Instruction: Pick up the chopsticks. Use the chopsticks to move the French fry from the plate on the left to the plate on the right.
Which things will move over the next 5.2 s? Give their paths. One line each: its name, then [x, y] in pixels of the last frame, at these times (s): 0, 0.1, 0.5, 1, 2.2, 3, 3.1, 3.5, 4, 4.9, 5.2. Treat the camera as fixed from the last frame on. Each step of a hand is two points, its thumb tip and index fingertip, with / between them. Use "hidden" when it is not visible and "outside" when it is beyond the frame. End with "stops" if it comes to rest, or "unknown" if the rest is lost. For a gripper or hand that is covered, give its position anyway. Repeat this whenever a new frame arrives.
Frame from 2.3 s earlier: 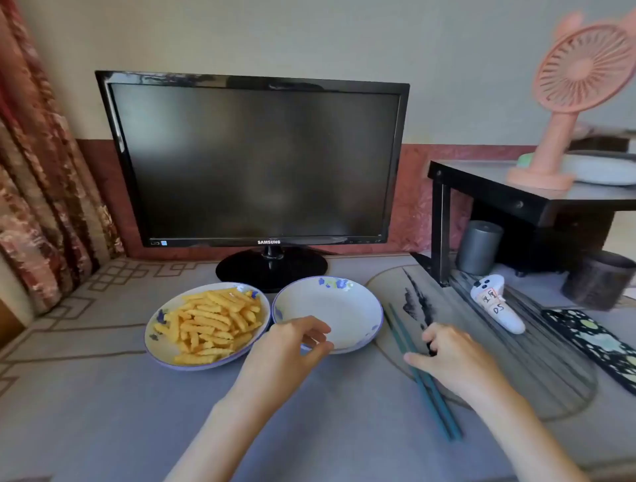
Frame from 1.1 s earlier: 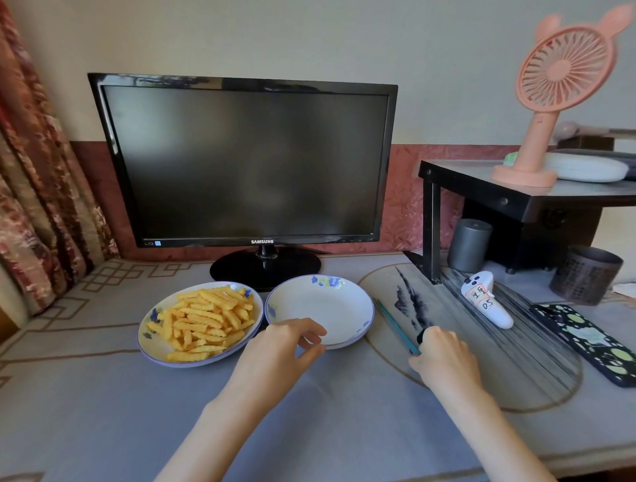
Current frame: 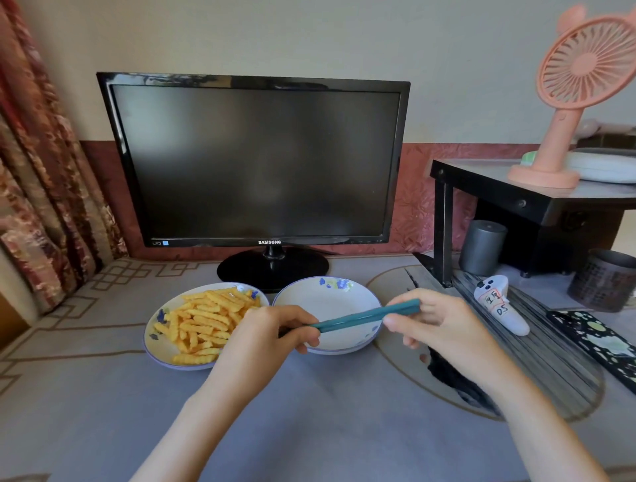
pair of teal chopsticks: [343, 322] [339, 324] [349, 329] [325, 336] [293, 271] [397, 278] [396, 277] [331, 268] [301, 272] [363, 266] [308, 273]
crinkle-cut French fry: hidden hidden hidden hidden [217, 301] [331, 297] [331, 298] hidden hidden [325, 298] [325, 298]
crinkle-cut French fry: hidden hidden hidden hidden hidden hidden hidden hidden [225, 295] [314, 299] [314, 299]
left hand: [313, 329]/[320, 333] [317, 333]/[322, 335] [331, 339]/[337, 349] [317, 342]/[326, 348] [142, 331]/[152, 322] stops
right hand: [383, 321]/[383, 315] [384, 312]/[383, 309] [360, 285]/[347, 322] [333, 278]/[332, 327] [301, 239]/[281, 273] [407, 252]/[385, 281] [406, 250]/[385, 279] [339, 239]/[318, 271] [314, 244]/[291, 276] [372, 240]/[351, 268] [317, 243]/[297, 276]

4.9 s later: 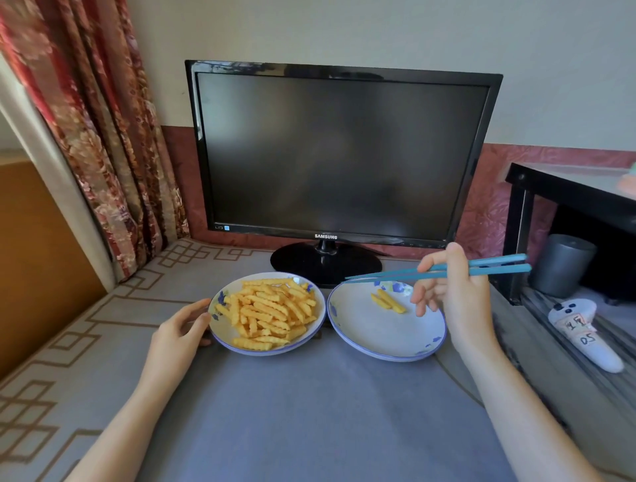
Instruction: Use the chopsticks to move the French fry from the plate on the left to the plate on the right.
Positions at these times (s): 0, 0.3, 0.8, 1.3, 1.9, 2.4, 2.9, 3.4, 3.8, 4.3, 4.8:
pair of teal chopsticks: [437, 272] [377, 273] [391, 274] [480, 291] [403, 275] [377, 279] [389, 274] [360, 273] [425, 271] [479, 289] [383, 277]
crinkle-cut French fry: hidden [296, 288] [301, 286] [400, 296] hidden hidden hidden hidden hidden hidden hidden
crinkle-cut French fry: hidden hidden hidden hidden hidden hidden hidden [291, 286] [344, 279] [403, 302] hidden
right hand: [451, 246]/[424, 273] [389, 243]/[366, 275] [406, 245]/[382, 277] [495, 267]/[466, 293] [414, 249]/[392, 277] [386, 251]/[367, 283] [403, 248]/[380, 276] [370, 244]/[349, 277] [437, 242]/[411, 274] [493, 266]/[465, 289] [394, 248]/[373, 280]

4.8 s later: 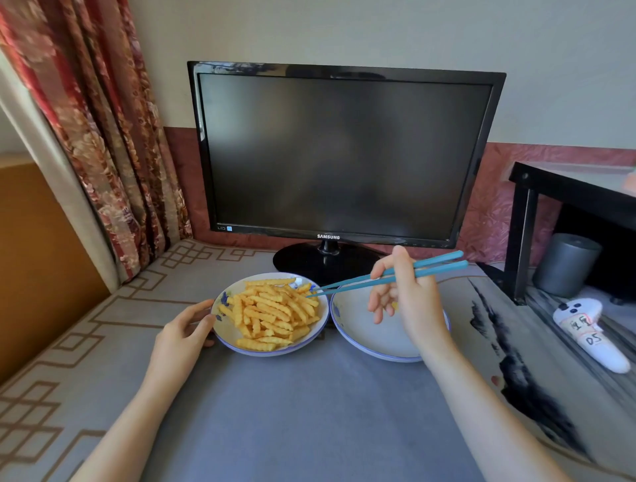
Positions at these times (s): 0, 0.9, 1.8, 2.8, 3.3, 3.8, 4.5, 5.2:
pair of teal chopsticks: [387, 277] [388, 278] [495, 290] [409, 293] [493, 310] [450, 293] [369, 286] [469, 288]
crinkle-cut French fry: [303, 297] [312, 296] [414, 308] stops
crinkle-cut French fry: hidden hidden hidden [309, 298] [401, 313] [398, 319] stops
crinkle-cut French fry: hidden hidden hidden hidden hidden hidden [290, 306] [362, 293]
right hand: [398, 248]/[376, 281] [404, 247]/[379, 281] [505, 264]/[473, 290] [424, 261]/[399, 297] [503, 281]/[477, 313] [458, 263]/[433, 294] [378, 256]/[358, 291] [480, 257]/[452, 292]

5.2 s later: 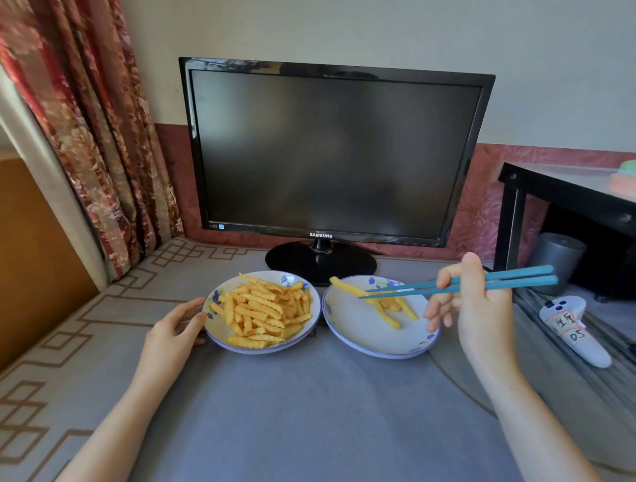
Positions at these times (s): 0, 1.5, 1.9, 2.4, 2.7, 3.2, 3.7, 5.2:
pair of teal chopsticks: [458, 285] [341, 278] [348, 281] [379, 284] [444, 291] [428, 285] [363, 288] [342, 281]
crinkle-cut French fry: [353, 290] [396, 313] stops
crinkle-cut French fry: hidden [267, 292] [271, 294] [287, 292] [350, 291] [369, 307] stops
right hand: [469, 254]/[442, 289] [346, 248]/[328, 285] [358, 249]/[338, 287] [390, 253]/[370, 290] [457, 263]/[432, 295] [436, 257]/[414, 288] [373, 260]/[355, 293] [348, 253]/[331, 286]

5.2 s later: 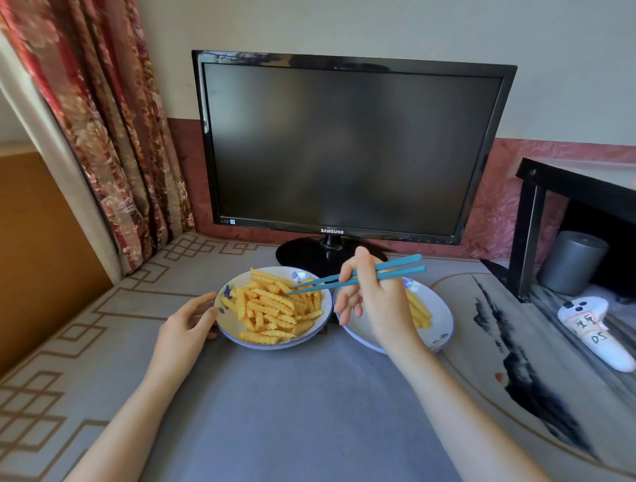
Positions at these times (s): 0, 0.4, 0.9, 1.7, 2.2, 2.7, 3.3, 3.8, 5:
pair of teal chopsticks: [356, 278] [417, 270] [442, 280] [348, 271] [384, 269] [474, 296] [373, 263] [342, 265] [477, 291]
crinkle-cut French fry: [288, 290] [327, 271] [386, 298] hidden hidden hidden hidden hidden hidden
crinkle-cut French fry: hidden hidden hidden [276, 281] [293, 270] [384, 295] hidden hidden hidden
crinkle-cut French fry: [270, 276] [270, 276] [270, 276] [270, 276] [270, 276] [270, 276] [270, 276] [278, 282] [374, 289]
right hand: [362, 250]/[344, 283] [429, 241]/[406, 274] [452, 252]/[429, 284] [358, 241]/[337, 272] [398, 241]/[377, 274] [486, 269]/[461, 297] [384, 233]/[364, 263] [353, 237]/[333, 268] [495, 264]/[466, 293]

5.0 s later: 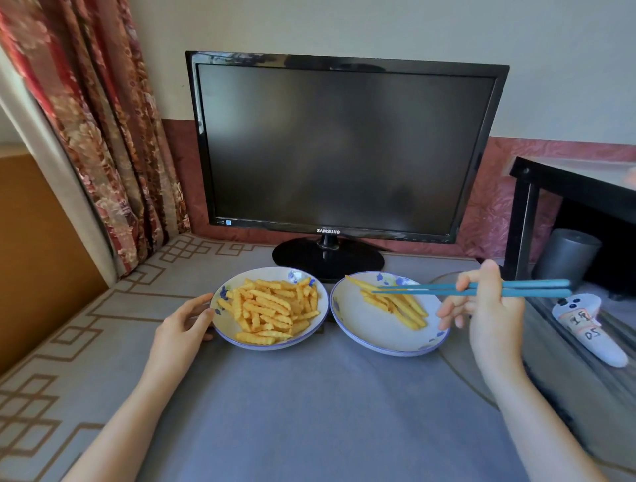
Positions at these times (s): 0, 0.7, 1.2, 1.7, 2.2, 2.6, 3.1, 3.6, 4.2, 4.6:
pair of teal chopsticks: [472, 289] [480, 300] [358, 265] [330, 267] [433, 275] [463, 297] [381, 279] [360, 283] [471, 285] [492, 305]
crinkle-cut French fry: [370, 288] [382, 299] hidden hidden hidden hidden hidden hidden hidden hidden
crinkle-cut French fry: hidden hidden [270, 285] [269, 285] [337, 276] [374, 300] hidden hidden hidden hidden
crinkle-cut French fry: hidden hidden hidden hidden hidden [271, 297] [271, 297] [270, 296] [360, 282] [383, 301]
right hand: [489, 262]/[461, 291] [489, 272]/[465, 302] [368, 238]/[350, 268] [338, 235]/[321, 270] [444, 246]/[425, 279] [476, 271]/[453, 300] [394, 248]/[376, 283] [368, 252]/[351, 287] [486, 259]/[459, 286] [505, 279]/[480, 308]

